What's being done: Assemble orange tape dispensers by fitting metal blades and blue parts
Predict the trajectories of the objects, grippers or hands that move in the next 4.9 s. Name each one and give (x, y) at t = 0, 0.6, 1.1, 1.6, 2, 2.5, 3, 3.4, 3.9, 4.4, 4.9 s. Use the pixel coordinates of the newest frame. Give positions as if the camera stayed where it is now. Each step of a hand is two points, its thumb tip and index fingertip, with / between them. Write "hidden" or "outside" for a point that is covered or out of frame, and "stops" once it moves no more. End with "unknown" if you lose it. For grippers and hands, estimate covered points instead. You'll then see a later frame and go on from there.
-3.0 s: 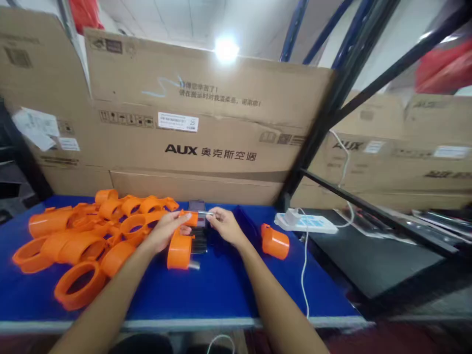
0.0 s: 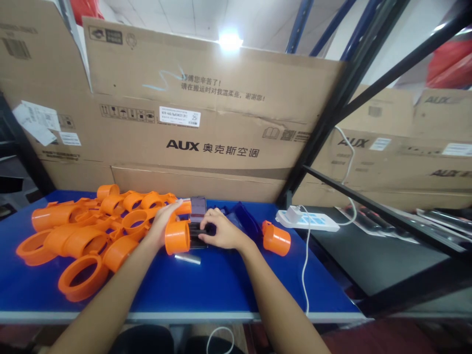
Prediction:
black plastic blade holder: (202, 231) (209, 205) (199, 211) (192, 216) (189, 207) (187, 205) (188, 206) (189, 207) (189, 206) (190, 207) (194, 208)
small blue plastic clip: hidden hidden hidden hidden hidden hidden hidden hidden hidden (223, 214) (211, 209)
right hand: (201, 236)/(204, 229) (212, 208)/(212, 202) (202, 214)/(201, 210) (209, 209)/(204, 200) (215, 223)/(214, 222) (216, 232)/(214, 230) (216, 228)/(214, 229) (219, 224)/(216, 223) (222, 229)/(221, 227) (222, 216)/(219, 216) (210, 208)/(209, 204)

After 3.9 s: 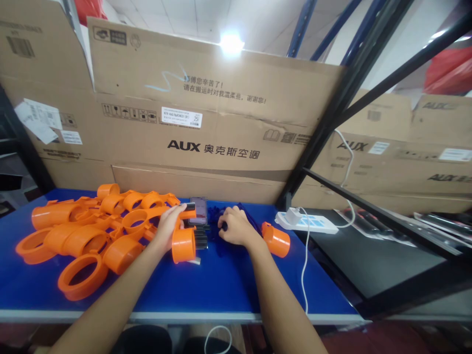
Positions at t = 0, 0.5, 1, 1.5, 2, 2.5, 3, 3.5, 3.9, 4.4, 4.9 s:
orange tape dispenser body: (184, 237) (184, 238) (187, 240) (193, 243) (194, 243) (192, 242) (189, 250) (191, 246) (193, 243) (188, 235) (188, 235)
small blue plastic clip: hidden (223, 215) (211, 209) (201, 214) (199, 211) (196, 211) (196, 209) (199, 212) (199, 211) (187, 203) (187, 204)
left hand: (187, 204)/(184, 211) (187, 205)/(184, 211) (192, 205)/(192, 209) (197, 215)/(195, 206) (197, 214)/(194, 206) (195, 212)/(193, 206) (201, 221)/(192, 201) (204, 218)/(206, 208) (202, 214)/(202, 209) (191, 204)/(194, 205) (190, 205)/(194, 206)
right hand: (221, 229)/(220, 228) (221, 216)/(219, 217) (210, 208)/(209, 204) (205, 216)/(199, 207) (202, 214)/(198, 209) (202, 216)/(196, 206) (207, 208)/(199, 202) (204, 209)/(207, 206) (209, 204)/(204, 208) (214, 214)/(213, 214) (234, 214)/(231, 209)

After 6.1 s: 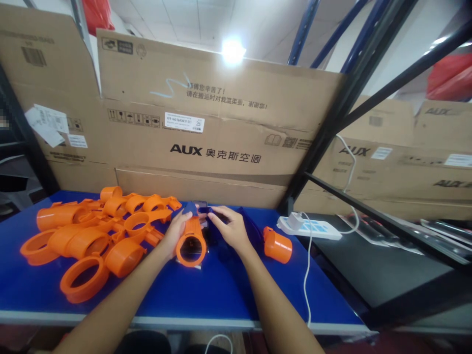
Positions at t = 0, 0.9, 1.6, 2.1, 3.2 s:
orange tape dispenser body: (191, 242) (200, 229) (201, 227) (190, 212) (210, 231)
large blue plastic cover: (216, 222) (208, 216) (207, 215) (204, 220) (205, 209)
left hand: (194, 212)/(199, 204) (191, 211)/(188, 201) (190, 215)/(186, 198) (194, 214)/(184, 202) (196, 215)/(194, 207)
right hand: (211, 213)/(208, 208) (205, 221)/(203, 208) (205, 221)/(205, 204) (201, 228)/(203, 207) (215, 210)/(209, 216)

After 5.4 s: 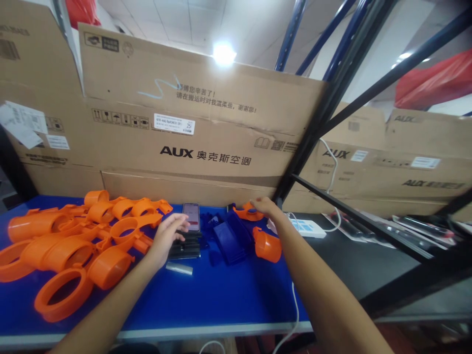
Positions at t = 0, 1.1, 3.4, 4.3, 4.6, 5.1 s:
orange tape dispenser body: (130, 227) (143, 202) hidden (180, 245) (177, 247) (176, 249)
metal blade: (179, 268) (179, 268) (198, 236) (203, 211) (201, 213) (199, 216)
left hand: (186, 216)/(189, 217) (153, 198)/(151, 193) unknown
right hand: (250, 198)/(254, 195) (201, 199)/(200, 199) (210, 237)/(206, 236) (210, 216)/(207, 214) (208, 218)/(206, 216) (207, 218)/(205, 218)

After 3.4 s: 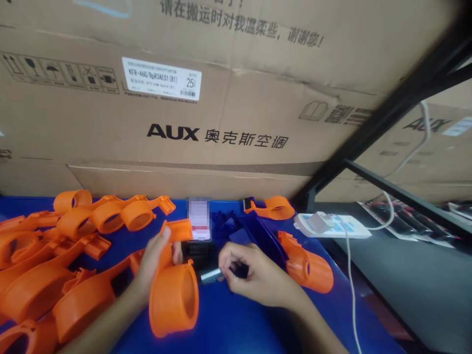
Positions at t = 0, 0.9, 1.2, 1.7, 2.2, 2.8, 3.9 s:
orange tape dispenser body: hidden (186, 301) (181, 305) (180, 314) (184, 306) (190, 316) (176, 301)
metal blade: (212, 275) (218, 236) (215, 239) (212, 245) (211, 240) (196, 241) (178, 228)
right hand: (230, 272)/(225, 273) (229, 241)/(224, 237) (226, 244)/(222, 240) (225, 245)/(221, 242) (230, 240)/(223, 234) (218, 254)/(207, 242) (206, 260)/(202, 254)

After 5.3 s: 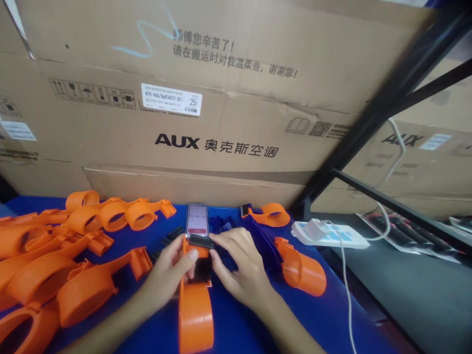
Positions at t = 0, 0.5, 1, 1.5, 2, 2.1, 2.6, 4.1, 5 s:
orange tape dispenser body: (195, 303) (190, 305) (181, 296) (182, 297) (184, 301) (184, 304) (190, 305) (198, 305) (195, 314)
black plastic blade holder: (201, 241) (194, 243) (185, 237) (187, 237) (190, 241) (190, 240) (190, 242) (187, 245) (191, 254)
small blue plastic clip: hidden hidden hidden hidden (214, 248) (211, 249) (214, 239) (203, 249) (206, 255)
left hand: (198, 247)/(200, 245) (196, 246)/(200, 248) (187, 237)/(184, 248) (189, 238)/(185, 247) (191, 241)/(189, 251) (191, 241)/(189, 251) (195, 244)/(196, 251) (198, 251)/(196, 245) (204, 267)/(191, 225)
right hand: (216, 251)/(207, 237) (211, 253)/(200, 239) (226, 246)/(222, 244) (221, 264)/(218, 259) (218, 252)/(215, 248) (216, 254)/(216, 249) (214, 247)/(216, 230) (210, 254)/(209, 257) (212, 248)/(211, 238)

